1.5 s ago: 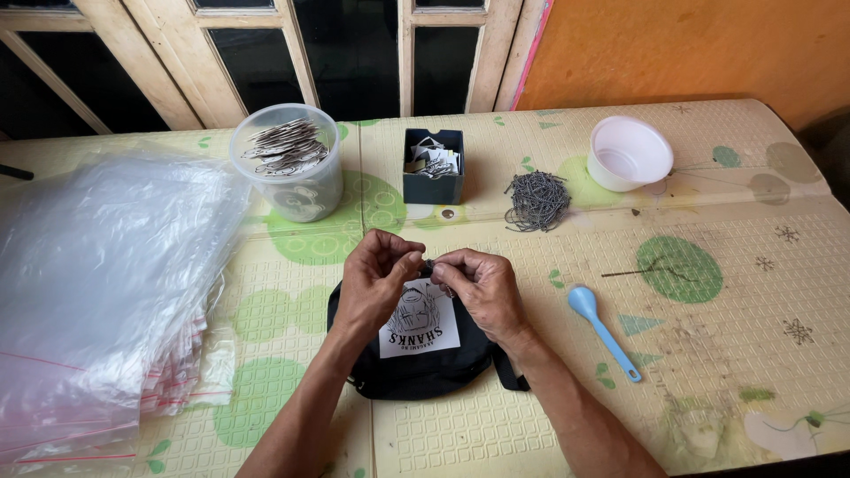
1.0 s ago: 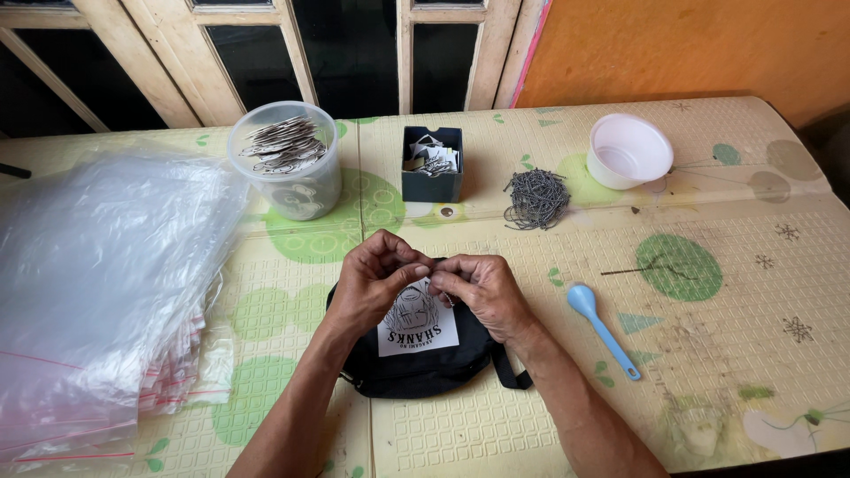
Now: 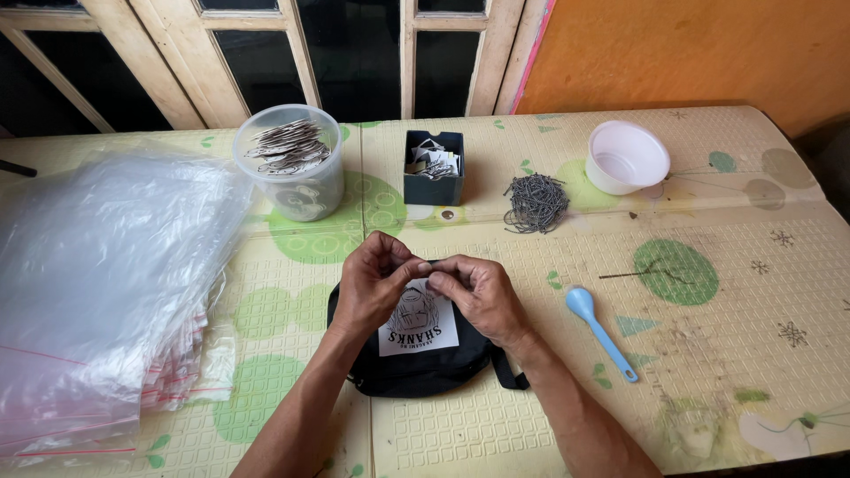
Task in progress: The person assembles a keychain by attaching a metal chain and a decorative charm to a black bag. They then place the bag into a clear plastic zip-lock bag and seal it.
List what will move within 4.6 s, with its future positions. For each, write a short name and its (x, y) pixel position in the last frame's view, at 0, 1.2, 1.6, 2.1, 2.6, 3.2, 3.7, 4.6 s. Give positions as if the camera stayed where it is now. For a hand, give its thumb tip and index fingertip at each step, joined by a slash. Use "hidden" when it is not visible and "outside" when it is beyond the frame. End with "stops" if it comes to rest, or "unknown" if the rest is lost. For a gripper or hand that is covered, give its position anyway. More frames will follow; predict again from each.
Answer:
small metal ball chain: (429, 267) (500, 350) (484, 364) (487, 363) (481, 363) (477, 366) stops
left hand: (428, 263)/(409, 257) (462, 367)/(461, 353) (464, 379)/(460, 370) (458, 376)/(472, 383) (462, 367)/(466, 345) (457, 362)/(462, 351) (462, 372)/(460, 372) (469, 358)/(460, 362)
right hand: (425, 275)/(419, 268) (505, 349)/(501, 350) (489, 360)/(486, 363) (493, 368)/(488, 370) (489, 363)/(483, 368) (482, 364)/(483, 371) stops

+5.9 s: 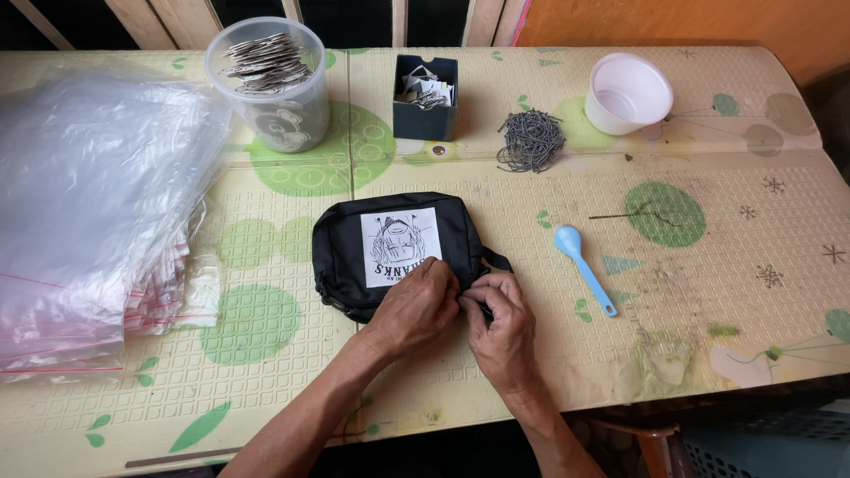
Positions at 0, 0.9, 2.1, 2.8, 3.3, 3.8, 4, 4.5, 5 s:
small metal ball chain: (458, 297) (449, 283) (444, 280) hidden hidden hidden hidden hidden (447, 270)
flat black-and-white character charm: hidden hidden hidden hidden hidden hidden hidden (244, 22) (432, 247)
left hand: (454, 297)/(448, 293) (441, 283)/(443, 278) (437, 273)/(438, 274) (414, 211)/(397, 209) (240, 27)/(240, 7) (257, 44)/(252, 51) (256, 46)/(250, 36) (233, 22)/(231, 21) (424, 259)/(435, 240)
right hand: (463, 293)/(465, 299) (457, 284)/(453, 283) (449, 284)/(448, 279) (446, 278)/(444, 287) (445, 277)/(445, 285) (444, 276)/(444, 283) (444, 275)/(446, 283) (446, 275)/(443, 283) (454, 273)/(450, 286)

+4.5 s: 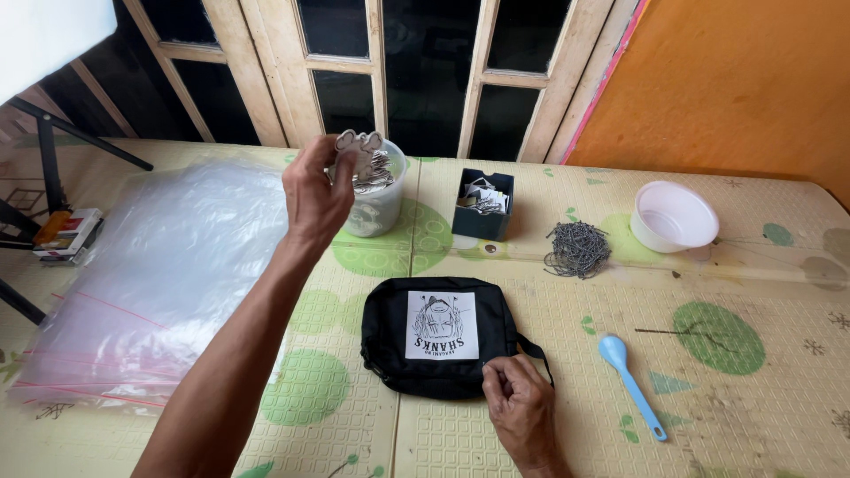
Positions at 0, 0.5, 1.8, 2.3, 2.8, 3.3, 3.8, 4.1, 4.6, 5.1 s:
flat black-and-white character charm: (357, 149) (480, 340) (480, 370) (479, 370) (487, 375) (484, 370) (482, 365) (480, 364) (483, 360) (486, 359)
left hand: (350, 149)/(348, 147) (472, 350)/(484, 334) (469, 369)/(486, 368) (486, 362)/(473, 345) (479, 350)/(481, 348) (495, 371)/(484, 372) (492, 394)/(490, 367) (489, 395)/(489, 370) (491, 389)/(493, 371) (488, 375)/(487, 374)

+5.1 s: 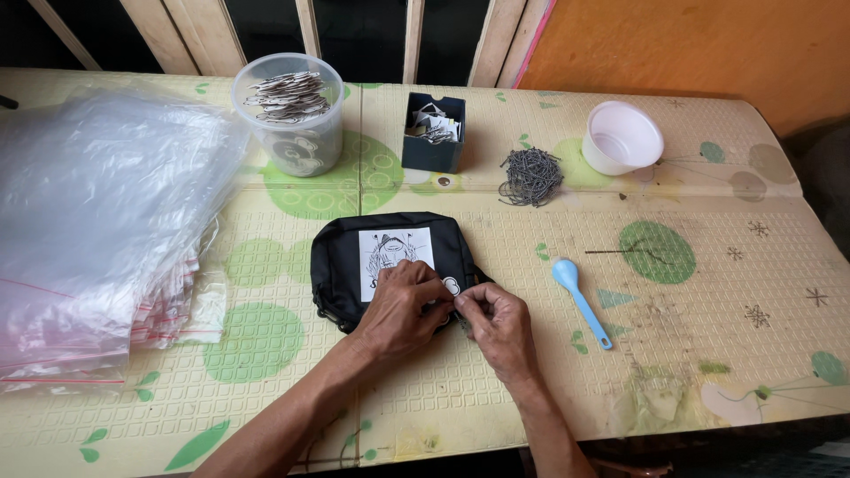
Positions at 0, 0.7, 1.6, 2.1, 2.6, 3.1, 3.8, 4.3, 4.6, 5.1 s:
small metal ball chain: (454, 304) (458, 321) (455, 309) (455, 311) (462, 315) (456, 319) (458, 315) (460, 320) (456, 320) (453, 313)
right hand: (459, 300)/(457, 304) (461, 326)/(467, 316) (461, 304)/(458, 304) (463, 307)/(461, 307) (484, 306)/(476, 307) (462, 318)/(461, 317) (464, 314)/(463, 315) (466, 323)/(468, 328) (458, 322)/(459, 318) (459, 314)/(458, 313)

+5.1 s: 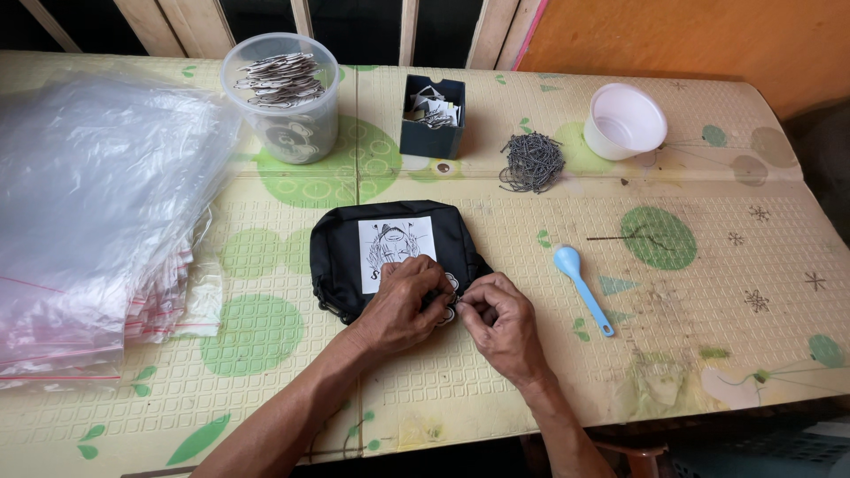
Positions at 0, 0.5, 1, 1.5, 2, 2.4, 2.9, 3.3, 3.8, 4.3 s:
small metal ball chain: (456, 303) (455, 305) (455, 304) (452, 302) (453, 297) (454, 298) (460, 305) (457, 307) (461, 315) (463, 320)
left hand: (448, 303)/(447, 299) (450, 298)/(447, 299) (451, 292)/(446, 298) (450, 294)/(445, 296) (448, 290)/(443, 298) (451, 295)/(446, 297) (451, 298)/(445, 299) (451, 297)/(445, 296) (443, 294)/(443, 296) (440, 287)/(443, 288)
right hand: (462, 304)/(460, 303) (460, 306)/(457, 307) (461, 305)/(460, 312) (458, 300)/(462, 309) (459, 300)/(458, 297) (460, 300)/(461, 299) (466, 308)/(468, 300) (460, 306)/(460, 303) (473, 322)/(473, 328) (475, 330)/(476, 335)

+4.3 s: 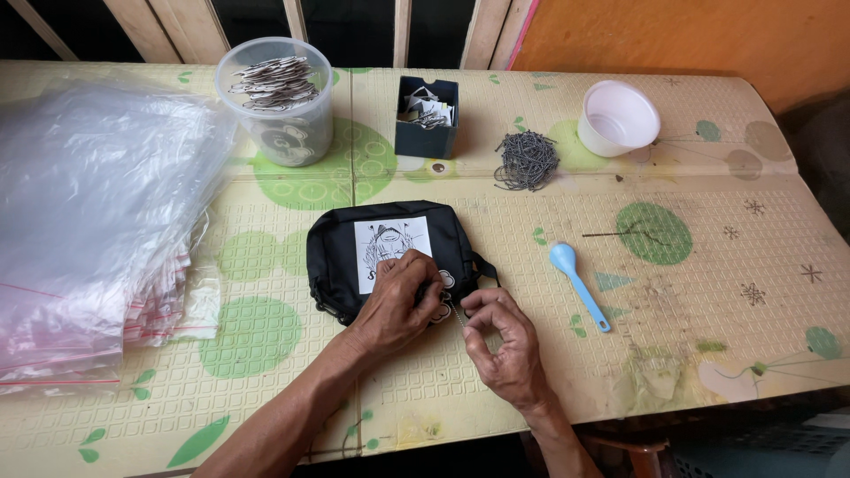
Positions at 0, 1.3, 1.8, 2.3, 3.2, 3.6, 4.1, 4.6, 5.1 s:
small metal ball chain: (458, 317) (457, 299) (458, 306) (457, 311) (454, 300) stops
flat black-and-white character charm: (441, 295) (451, 286) (450, 279) (449, 281) (449, 280) (450, 279) (449, 279) (436, 277) (436, 277)
left hand: (435, 286)/(438, 287) (444, 310)/(454, 297) (448, 293)/(450, 292) (449, 295)/(447, 298) (443, 296)/(448, 298) (448, 296)/(448, 295) (446, 294)/(448, 294) (446, 304)/(447, 299) (448, 302)/(453, 300)
right hand: (470, 327)/(471, 333) (463, 297)/(461, 301) (465, 303)/(472, 292) (484, 303)/(470, 295) (458, 301)/(454, 293) (456, 299)/(460, 302) stops

